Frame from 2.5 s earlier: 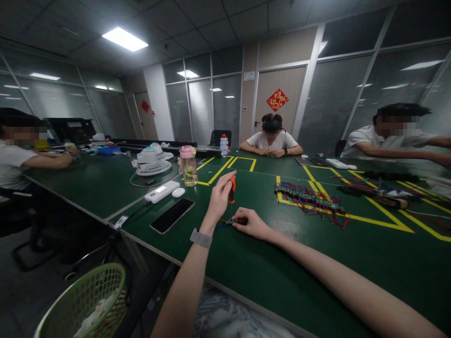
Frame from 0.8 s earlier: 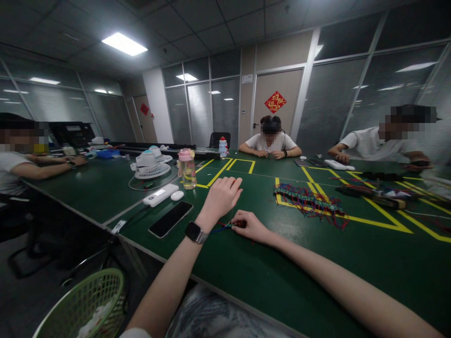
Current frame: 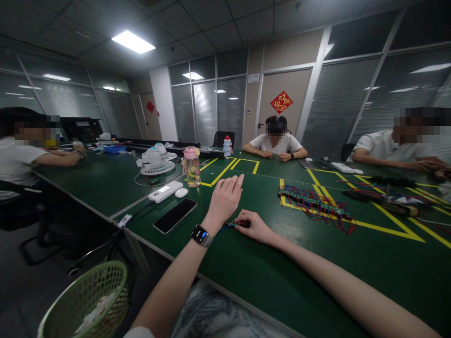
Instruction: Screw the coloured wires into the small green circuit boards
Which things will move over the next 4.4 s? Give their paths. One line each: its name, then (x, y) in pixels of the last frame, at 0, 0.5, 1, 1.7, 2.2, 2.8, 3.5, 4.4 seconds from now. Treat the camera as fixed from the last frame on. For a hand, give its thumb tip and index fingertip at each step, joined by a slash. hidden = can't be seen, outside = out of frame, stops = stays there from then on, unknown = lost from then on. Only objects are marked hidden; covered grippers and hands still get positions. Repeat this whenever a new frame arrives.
orange and black screwdriver: hidden (239, 189) hidden hidden hidden (231, 200) stops
left hand: (240, 190)/(243, 175) (244, 192)/(248, 180) (245, 195)/(250, 183) (245, 194)/(249, 182) (240, 190)/(247, 180) (238, 188)/(237, 181) (235, 185)/(238, 174) (237, 187)/(238, 179)

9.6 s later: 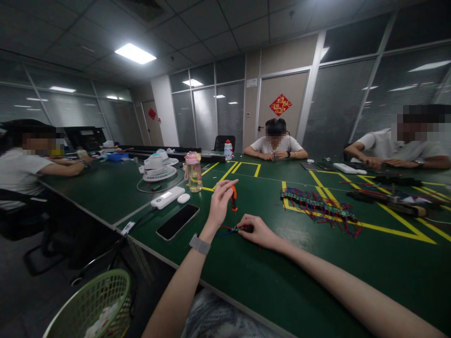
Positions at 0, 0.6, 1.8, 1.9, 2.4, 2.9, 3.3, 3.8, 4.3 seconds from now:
left hand: (233, 188)/(237, 182) (235, 190)/(235, 180) (240, 195)/(241, 184) (235, 191)/(240, 181) (235, 190)/(237, 179) (238, 192)/(239, 183) (238, 193)/(241, 184) (234, 189)/(237, 180) (238, 192)/(238, 182)

